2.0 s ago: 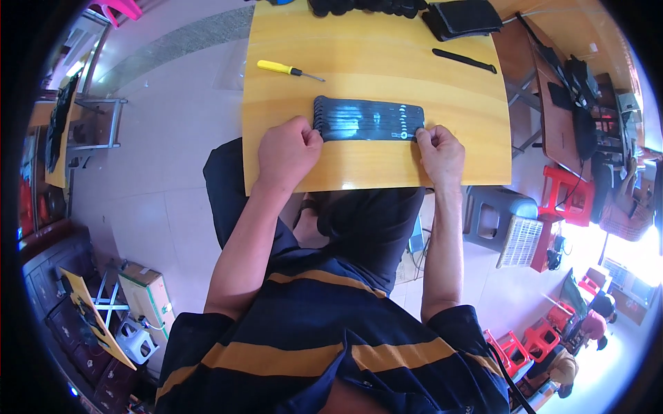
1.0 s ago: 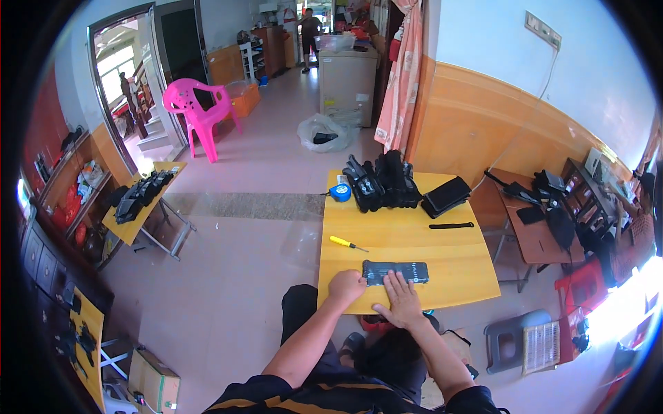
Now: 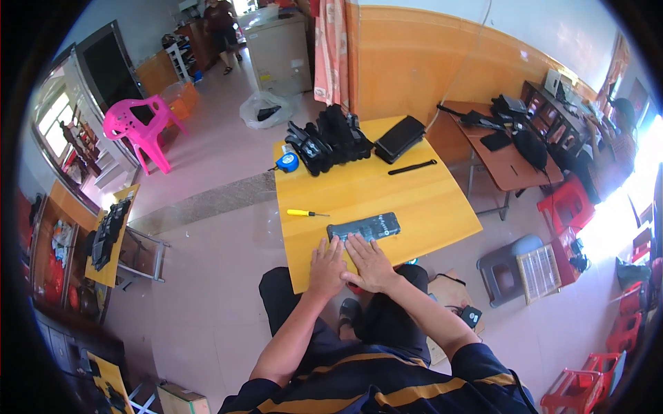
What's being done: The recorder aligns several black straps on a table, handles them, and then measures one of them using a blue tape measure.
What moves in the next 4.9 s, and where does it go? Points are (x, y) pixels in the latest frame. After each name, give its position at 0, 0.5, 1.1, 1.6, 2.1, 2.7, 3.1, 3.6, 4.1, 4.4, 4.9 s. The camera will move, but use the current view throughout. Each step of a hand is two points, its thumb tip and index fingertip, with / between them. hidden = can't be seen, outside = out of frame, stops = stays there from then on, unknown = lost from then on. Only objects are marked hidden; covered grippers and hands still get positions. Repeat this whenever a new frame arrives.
single black strap: (412, 167) (412, 167) (412, 167) (411, 178) (398, 230) (380, 257) (371, 262) (370, 246) (365, 242) stops
left hand: (344, 264)/(340, 242) (344, 264)/(340, 242) (350, 268)/(338, 242) (351, 268)/(341, 242) (346, 247)/(358, 246) (346, 264)/(348, 261) (340, 267)/(340, 264) (335, 258)/(334, 262) (330, 252)/(329, 258) stops
right hand: (342, 277)/(349, 241) (459, 211)/(476, 190) (420, 170)/(415, 159) (418, 179)/(417, 174) (397, 230)/(403, 231) (392, 255)/(394, 251) (398, 255)/(395, 249) (397, 234)/(398, 235) stops

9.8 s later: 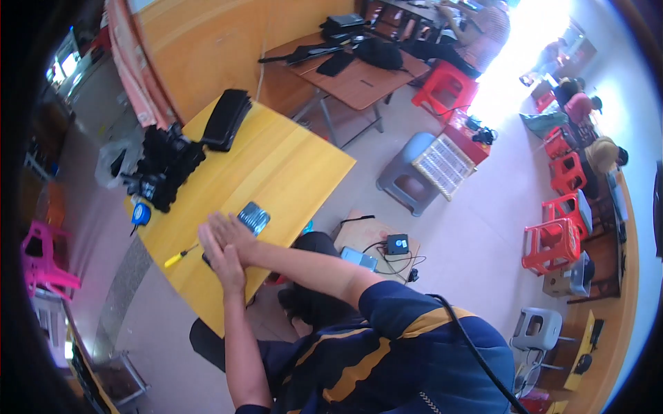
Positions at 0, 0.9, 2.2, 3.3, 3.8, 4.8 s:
blue tape measure: (141, 214) (141, 214) (141, 214) (211, 293) (257, 316) (279, 316)
left hand: (226, 245)/(201, 229) (237, 265)/(204, 248) (160, 237)/(138, 228) (228, 307)/(190, 297) (270, 329)/(230, 315) (278, 318)/(266, 303)
right hand: (222, 258)/(207, 229) (232, 224)/(234, 196) (254, 212)/(253, 189) (225, 287)/(211, 286) (255, 318)/(239, 304) (215, 252)/(214, 240)

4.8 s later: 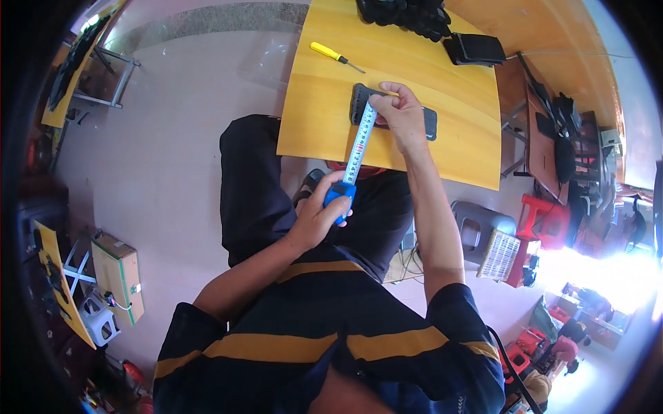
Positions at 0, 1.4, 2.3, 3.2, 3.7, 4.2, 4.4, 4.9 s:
blue tape measure: (339, 199) (347, 169) (348, 169) (348, 167) (348, 173) (314, 126) (299, 116) (314, 13)
left hand: (346, 202)/(347, 178) (341, 149)/(357, 154) (345, 152)/(359, 154) (342, 149)/(358, 152) (345, 156)/(359, 154) (325, 121)/(317, 103) (316, 115)/(301, 97) (332, 24)/outside
right hand: (372, 97)/(378, 88) (374, 94)/(378, 87) (376, 95)/(379, 87) (374, 93)/(378, 87) (387, 91)/(383, 90) (377, 92)/(377, 88) (367, 92)/(368, 86) (347, 91)/(354, 81)

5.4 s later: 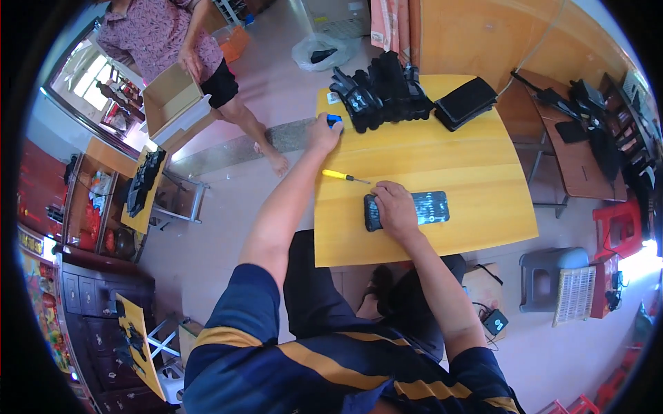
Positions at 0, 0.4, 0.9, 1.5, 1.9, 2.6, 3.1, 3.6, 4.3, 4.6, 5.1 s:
stack of black straps: (412, 209) (412, 209) (412, 209) (412, 209) (401, 206) (402, 204) (422, 195) (438, 182) (411, 182) (409, 176) (406, 179)
left hand: (342, 126)/(326, 115) (381, 210)/(376, 194) (411, 201)/(405, 177) (401, 212)/(393, 178) (392, 196)/(374, 179) (377, 189)/(365, 198) (403, 154)/(393, 165) (428, 133)/(418, 165) (434, 231)/(442, 214) (433, 204)/(437, 195) (436, 201)/(435, 198)
right hand: (376, 200)/(376, 191) (406, 184)/(405, 176) (409, 193)/(425, 171) (414, 188)/(431, 169) (421, 186)/(436, 169) (427, 182)/(436, 172) (454, 188)/(456, 177) (432, 194)/(439, 194) (422, 188)/(433, 188) (425, 183)/(428, 187) (473, 197)/(472, 195)

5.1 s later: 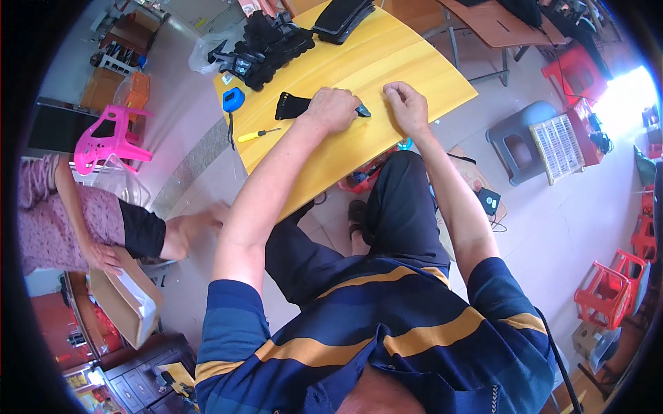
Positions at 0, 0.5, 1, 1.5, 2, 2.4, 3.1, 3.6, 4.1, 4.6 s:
stack of black straps: (307, 107) (302, 115) (300, 122) (306, 124) (305, 120) (305, 118) (279, 62) (303, 100) (318, 97) (299, 97)
left hand: (353, 113)/(351, 111) (351, 112)/(345, 112) (349, 108)/(344, 109) (350, 110)/(349, 112) (351, 106)/(348, 106) (350, 108)/(349, 109) (280, 50)/(279, 54) (302, 68)/(307, 71) (287, 61)/(291, 60) (269, 96)/(272, 91)
right hand: (388, 91)/(387, 90) (371, 117)/(371, 115) (360, 109)/(371, 113) (367, 114)/(372, 115) (374, 115)/(378, 112) (360, 130)/(363, 117) (360, 135)/(367, 124) (364, 128)/(363, 106) (361, 105)/(338, 119) (375, 116)/(353, 120)

